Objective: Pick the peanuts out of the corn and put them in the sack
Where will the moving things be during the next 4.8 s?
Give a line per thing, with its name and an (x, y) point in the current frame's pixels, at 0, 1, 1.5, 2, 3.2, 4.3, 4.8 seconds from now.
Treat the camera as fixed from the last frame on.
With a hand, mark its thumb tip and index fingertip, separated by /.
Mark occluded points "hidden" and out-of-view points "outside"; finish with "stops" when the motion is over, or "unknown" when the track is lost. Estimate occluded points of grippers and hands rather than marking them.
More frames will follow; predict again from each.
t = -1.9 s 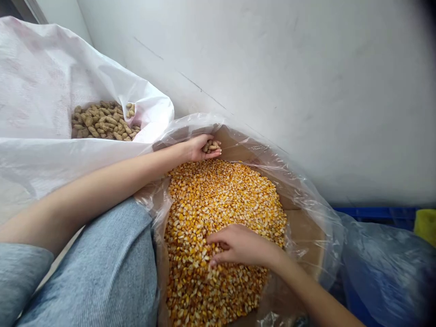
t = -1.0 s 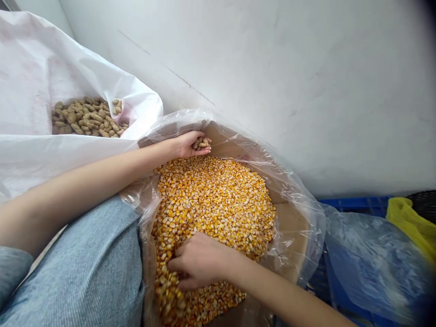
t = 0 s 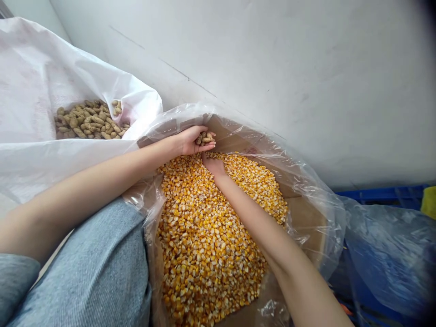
few peanuts in shells: hidden hidden hidden hidden hidden (218, 178) (223, 170)
right hand: (205, 162)/(203, 157) (219, 166)/(227, 165) (200, 169)/(198, 170) (195, 206)/(201, 203) unknown

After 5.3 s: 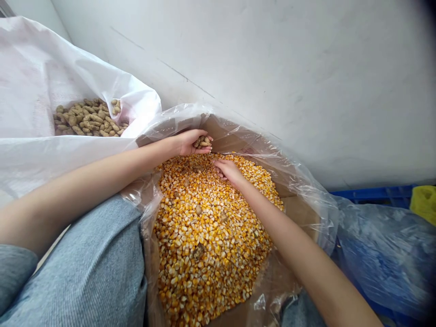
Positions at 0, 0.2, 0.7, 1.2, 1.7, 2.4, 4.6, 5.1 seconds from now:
few peanuts in shells: (219, 171) (213, 166) (216, 166) (214, 161) (204, 165) (202, 167) hidden hidden
right hand: (213, 160)/(213, 167) (210, 169)/(210, 166) (214, 153)/(207, 162) (211, 154)/(209, 160) (201, 166)/(202, 167) (199, 170)/(200, 168) (265, 257)/(258, 235) (255, 245)/(250, 223)

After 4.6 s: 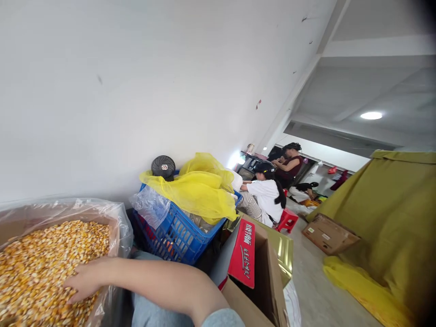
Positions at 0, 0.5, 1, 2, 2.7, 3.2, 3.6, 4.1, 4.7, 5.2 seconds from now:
handful of peanuts: hidden hidden hidden hidden (0, 298) outside outside (50, 258) (62, 251) (70, 245)
right hand: (67, 303)/(66, 291) (58, 306)/(62, 289) (59, 307)/(61, 294) (22, 281)/(14, 291) outside outside outside (40, 247)/(51, 254) (63, 233)/(64, 241) (59, 237)/(60, 244)

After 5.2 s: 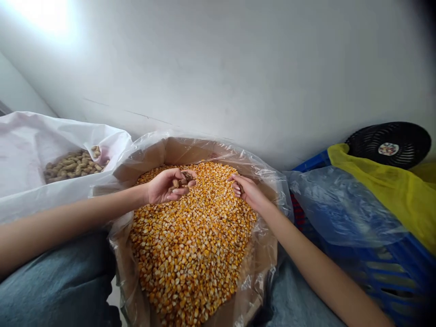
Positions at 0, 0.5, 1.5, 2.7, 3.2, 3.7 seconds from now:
handful of peanuts: (181, 181) (175, 174) (168, 165) hidden hidden hidden
handful of peanuts: (238, 188) hidden hidden (184, 181) (176, 192) (164, 198)
left hand: (185, 180)/(194, 177) (176, 183)/(176, 184) (175, 156)/(175, 160) unknown
right hand: (233, 176)/(230, 181) (217, 186)/(215, 191) (170, 187)/(169, 192) (180, 174)/(179, 180) (168, 181)/(173, 191) (156, 206)/(158, 207)

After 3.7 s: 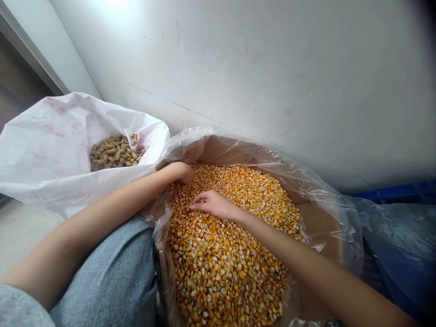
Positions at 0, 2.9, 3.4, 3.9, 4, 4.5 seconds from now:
handful of peanuts: (200, 201) hidden hidden (230, 195) (233, 199) (238, 195)
left hand: (187, 181)/(186, 184) (192, 179)/(191, 179) (199, 188)/(200, 190) unknown
right hand: (192, 208)/(192, 208) (205, 167)/(207, 174) (209, 167)/(209, 173) (222, 183)/(222, 191) (224, 188)/(225, 196) (230, 183)/(229, 190)

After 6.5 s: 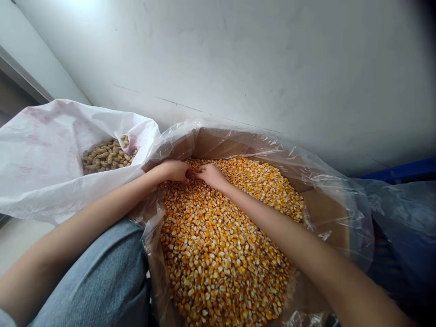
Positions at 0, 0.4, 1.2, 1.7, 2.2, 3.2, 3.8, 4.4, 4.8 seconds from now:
handful of peanuts: (189, 174) (190, 171) (186, 154) hidden hidden hidden hidden hidden hidden
handful of peanuts: hidden (233, 173) (231, 184) (90, 127) hidden hidden hidden hidden hidden
peanut in shell: hidden hidden hidden hidden hidden hidden (230, 215) (230, 225) (228, 203)
few peanuts in shells: hidden hidden hidden hidden hidden hidden (246, 189) (240, 201) (257, 183)
left hand: (188, 183)/(189, 176) (205, 166)/(201, 174) (195, 137)/(195, 148) (56, 115)/(68, 113) (97, 188)/(111, 170) (183, 177)/(187, 174) (228, 217)/(234, 206) (232, 228)/(232, 224) (231, 209)/(236, 205)
right hand: (192, 176)/(196, 177) (230, 165)/(227, 168) (221, 171)/(226, 180) (85, 99)/(95, 108) (165, 197)/(164, 183) (225, 208)/(222, 212) (248, 186)/(242, 189) (239, 210)/(237, 209) (257, 177)/(251, 178)

